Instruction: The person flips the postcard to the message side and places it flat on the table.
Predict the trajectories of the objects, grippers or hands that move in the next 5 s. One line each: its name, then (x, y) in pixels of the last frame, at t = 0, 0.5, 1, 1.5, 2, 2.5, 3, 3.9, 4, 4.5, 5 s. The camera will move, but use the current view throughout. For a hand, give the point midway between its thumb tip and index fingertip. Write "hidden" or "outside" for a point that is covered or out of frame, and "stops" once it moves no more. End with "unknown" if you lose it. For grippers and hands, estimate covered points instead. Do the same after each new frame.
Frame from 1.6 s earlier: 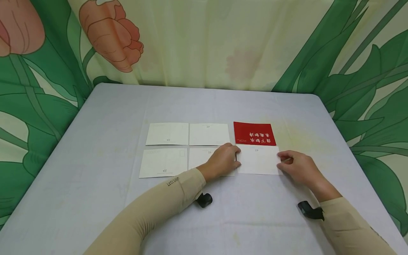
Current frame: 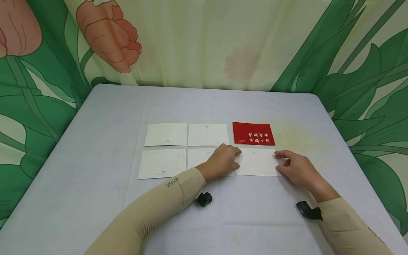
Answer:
left hand: (242, 160) (246, 153) (242, 135) (241, 133) (240, 128) (238, 120) (237, 120) (238, 132) stops
right hand: (279, 162) (279, 153) (270, 136) (267, 137) (273, 131) (277, 126) (280, 125) (273, 133) (273, 134) stops

